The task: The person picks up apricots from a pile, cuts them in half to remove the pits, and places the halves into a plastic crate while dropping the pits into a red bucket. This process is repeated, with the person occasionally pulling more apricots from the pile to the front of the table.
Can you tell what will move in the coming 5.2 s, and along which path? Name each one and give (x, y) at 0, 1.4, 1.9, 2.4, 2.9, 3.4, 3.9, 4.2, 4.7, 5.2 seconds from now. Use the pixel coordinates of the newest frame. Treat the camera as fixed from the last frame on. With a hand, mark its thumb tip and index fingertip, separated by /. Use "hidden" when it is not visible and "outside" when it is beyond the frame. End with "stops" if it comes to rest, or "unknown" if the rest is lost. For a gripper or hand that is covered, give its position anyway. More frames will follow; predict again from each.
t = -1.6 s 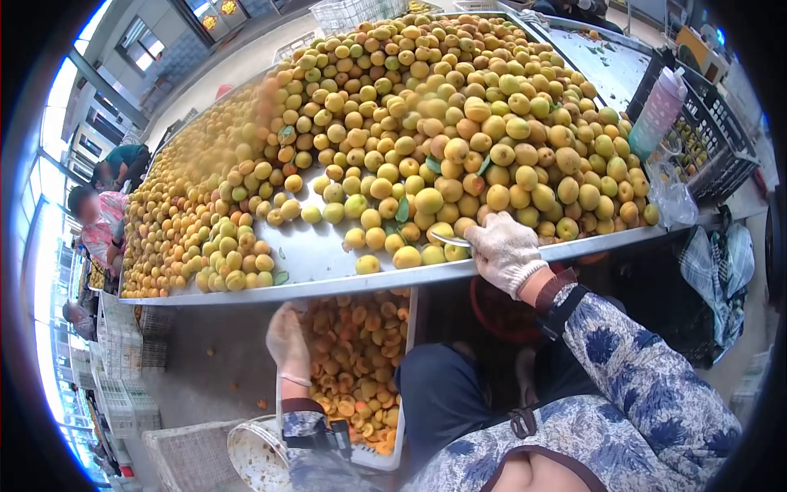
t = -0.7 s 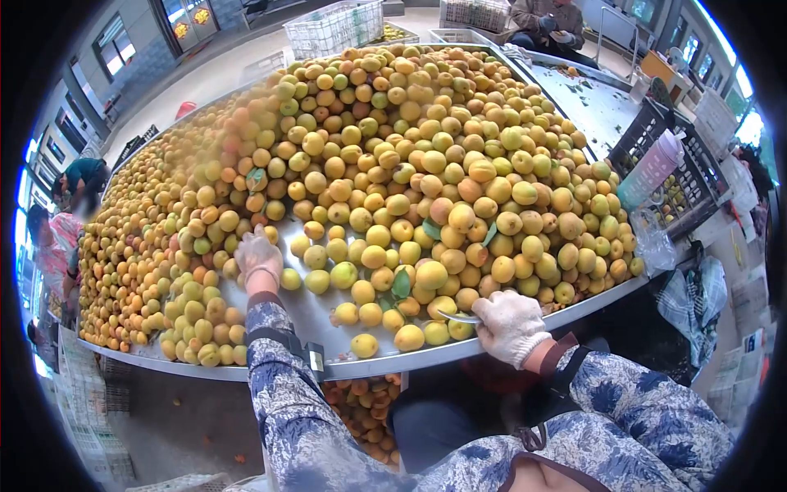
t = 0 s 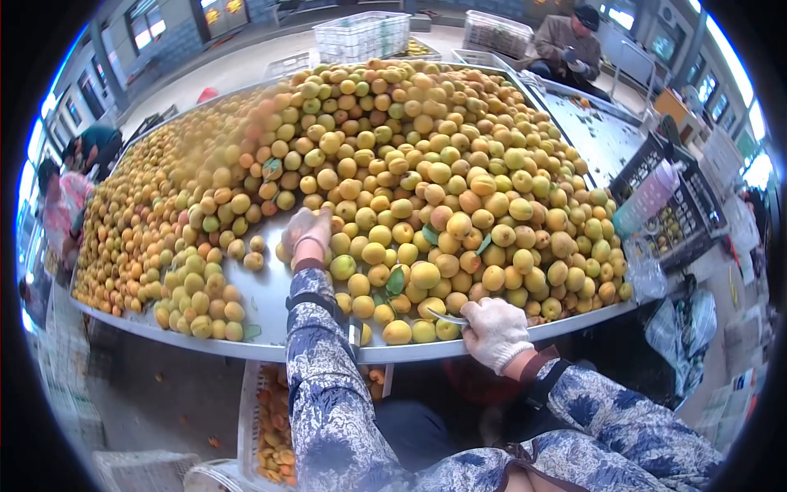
red-handled pitting knife: (457, 321) (464, 328) (549, 350) (566, 386) (537, 371) (525, 375) (521, 384) (523, 386) (562, 444) (535, 463)
yellow apricot: hidden (463, 373) (471, 379) (496, 381) (524, 393) (520, 391) (530, 404) (524, 407) (529, 434) (535, 474)
left hand: (326, 207)/(309, 219) (432, 369)/(463, 362) (443, 378)/(475, 360) (484, 368)/(499, 359) (523, 381)/(527, 372) (520, 374)/(522, 376) (528, 392)/(524, 389) (524, 390)/(523, 391) (537, 420)/(537, 415) (527, 488)/(537, 449)
right hand: (470, 325)/(474, 319) (463, 336)/(479, 326) (531, 355)/(545, 328) (561, 407)/(547, 384) (534, 398)/(541, 362) (527, 395)/(532, 366) (517, 399)/(524, 380) (516, 406)/(513, 395) (539, 476)/(547, 467) (536, 476)/(543, 444)

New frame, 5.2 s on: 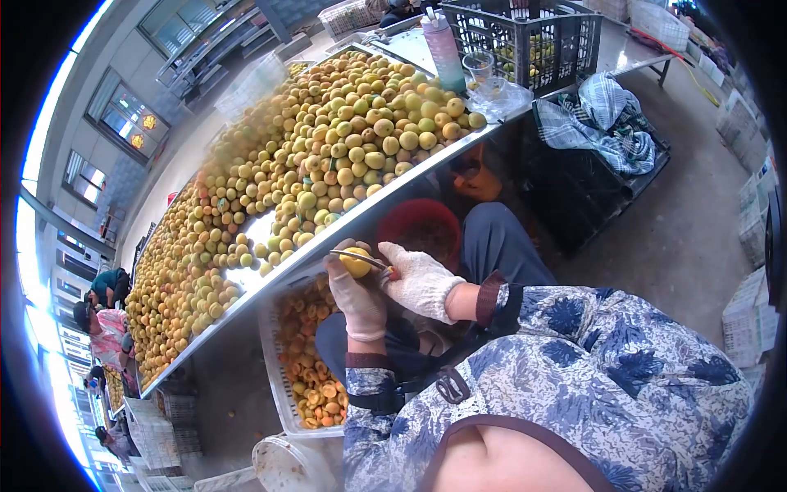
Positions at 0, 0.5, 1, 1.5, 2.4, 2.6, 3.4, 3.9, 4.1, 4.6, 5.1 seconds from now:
red-handled pitting knife: (379, 264) (385, 264) (387, 256) (388, 266) (397, 266) (400, 266) (412, 279) (398, 292) (394, 285) (401, 258) (389, 252)
yellow apricot: (355, 262) (359, 259) (374, 250) (355, 252) (376, 257) (381, 254) (401, 271) (402, 284) (390, 279) (402, 291) (363, 283)
left hand: (321, 260)/(351, 243) (328, 254)/(357, 239) (346, 242)/(367, 232) (329, 251)/(359, 238) (357, 249)/(383, 246) (374, 243)/(384, 243) (412, 267)/(404, 262) (412, 286)/(402, 266) (400, 278)/(387, 262) (420, 298)/(399, 268) (320, 283)/(348, 260)
right hand: (385, 275)/(384, 248) (393, 274)/(387, 249) (397, 269)/(386, 258) (396, 278)/(387, 262) (412, 272)/(404, 250) (414, 266)/(406, 241) (418, 288)/(411, 270) (416, 304)/(405, 297) (415, 294)/(402, 281) (393, 287)/(401, 293) (372, 281)/(371, 284)

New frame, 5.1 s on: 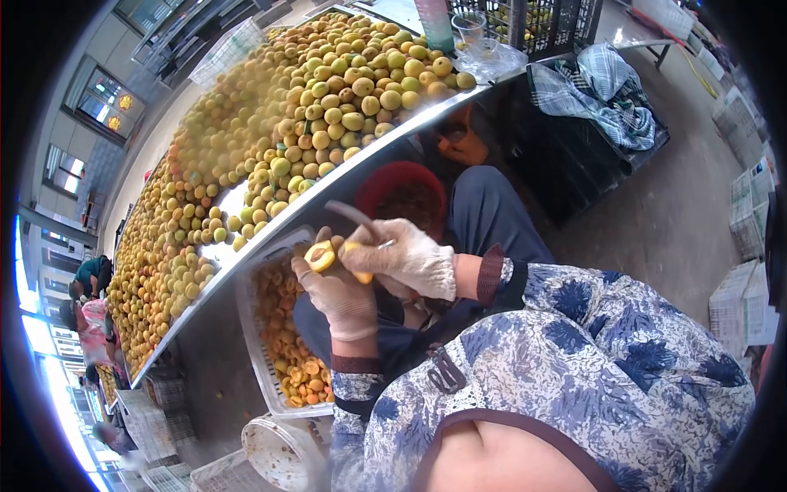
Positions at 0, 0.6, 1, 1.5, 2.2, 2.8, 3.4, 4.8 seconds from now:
red-handled pitting knife: (366, 224) (393, 176) (395, 163) (399, 162) (409, 190) (407, 220) (360, 270) (413, 270)
yellow apricot: (338, 258) (359, 279) (391, 282) (405, 285) (417, 295) (411, 294) (372, 281) (273, 385)
left hand: (292, 260)/(322, 232) (314, 256)/(357, 239) (347, 249)/(398, 253) (367, 242)/(408, 261) (390, 248)/(426, 279) (371, 249)/(414, 270) (329, 253)/(367, 243) (273, 386)/(267, 393)
right hand: (348, 258)/(346, 261) (360, 162)/(346, 167) (368, 141)/(344, 166) (376, 144)/(369, 177) (397, 137)/(395, 180) (408, 146)/(407, 171) (366, 280)/(355, 265) (390, 262)/(394, 262)

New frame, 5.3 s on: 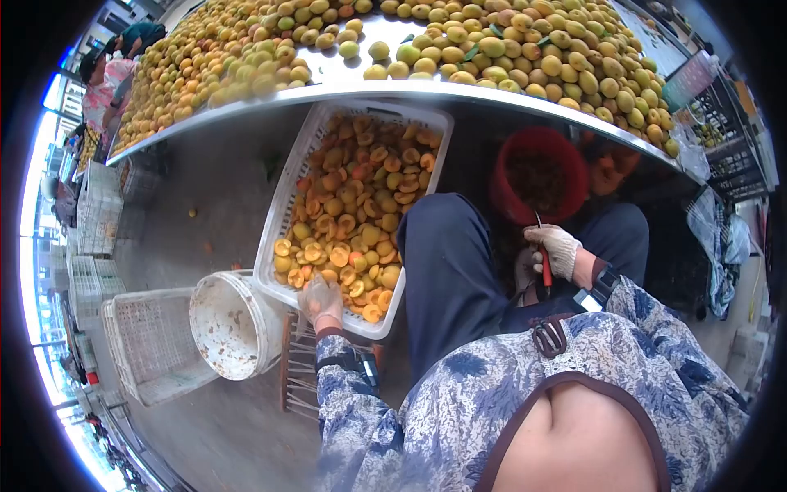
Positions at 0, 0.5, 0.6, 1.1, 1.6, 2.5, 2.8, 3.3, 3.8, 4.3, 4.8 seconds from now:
red-handled pitting knife: (545, 253) (585, 160) (586, 135) (542, 78) stops
white plastic crate of apricot halves: (354, 215) (360, 203) (359, 203) (357, 205) (358, 209) (393, 174) stops
yellow apricot: hidden hidden hidden (347, 38) (347, 38) (347, 38) (347, 38) (366, 32) (383, 41) (373, 50) (398, 33)
left hand: (330, 283)/(318, 279) (325, 280)/(322, 284) (325, 280)/(323, 285) (324, 280)/(322, 286) (327, 286)/(323, 292) (300, 148)/(293, 144) (320, 27)/(313, 24) (373, 34)/(355, 36) (387, 43)/(376, 44) (378, 48)/(367, 64) (404, 35)/(402, 35)
right hand: (526, 233)/(528, 234) (575, 173)/(571, 165) (578, 137)/(578, 120) (547, 82)/(548, 80) (543, 83)/(544, 75) (547, 84)/(550, 83) (547, 87)/(551, 85) (546, 87)/(550, 83) (546, 87)/(550, 84) (550, 85)/(551, 84) (553, 85)/(551, 84)

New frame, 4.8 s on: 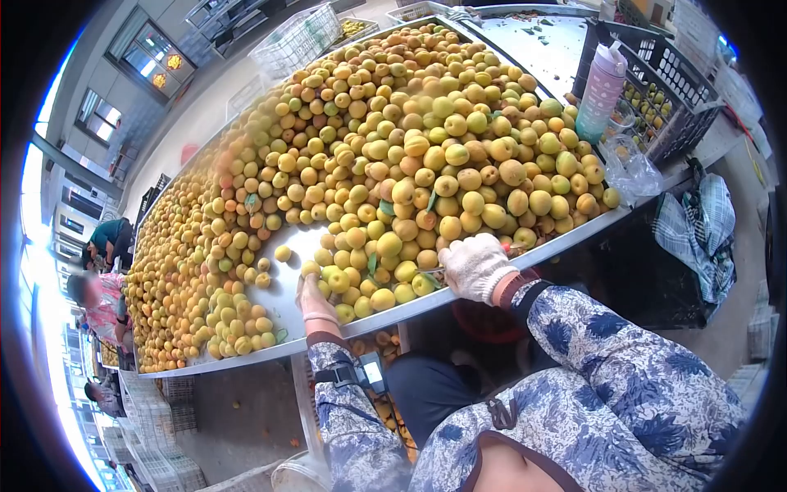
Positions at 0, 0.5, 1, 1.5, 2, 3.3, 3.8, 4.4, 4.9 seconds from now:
yellow apricot: (310, 271) (335, 196) hidden hidden hidden hidden hidden hidden hidden
handful of yellow apricots: hidden hidden (344, 309) (357, 292) (347, 253) hidden hidden hidden hidden
yellow apricot: hidden hidden hidden hidden hidden hidden (345, 241) (326, 281) (339, 306)
left hand: (315, 273)/(315, 265) (344, 208)/(332, 195) (327, 274)/(314, 268) (370, 280)/(339, 267) (337, 238)/(347, 232) (263, 226)/(285, 203) (341, 241)/(312, 221) (310, 283)/(332, 262) (321, 311)/(339, 297)

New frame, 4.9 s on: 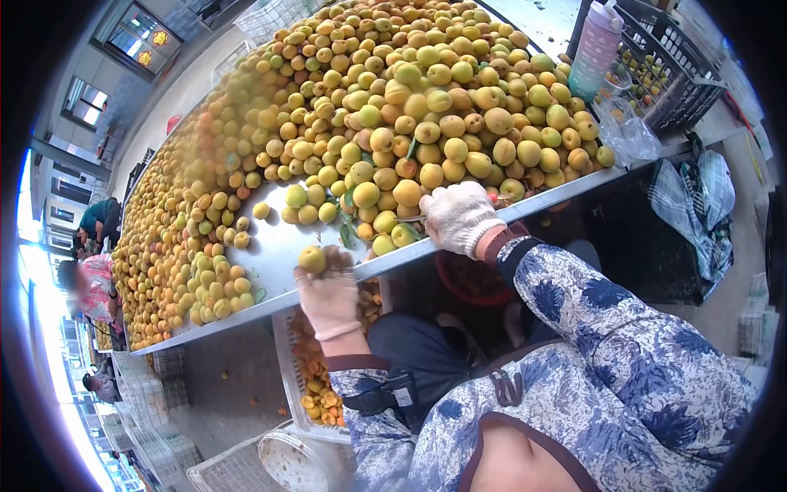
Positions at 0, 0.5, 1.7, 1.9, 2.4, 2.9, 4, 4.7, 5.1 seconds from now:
yellow apricot with leaves: hidden hidden (335, 214) (343, 214) (323, 211) (305, 170) hidden hidden hidden
handful of yellow-green apricots: hidden hidden hidden hidden hidden hidden (311, 182) (305, 83) hidden
left hand: (294, 265)/(313, 250) (276, 185)/(281, 170) (339, 222)/(324, 199) (346, 220)/(335, 198) (307, 214)/(313, 203) (280, 165)/(291, 144) (318, 182)/(305, 192) (279, 120)/(283, 101) (185, 241)/(195, 216)

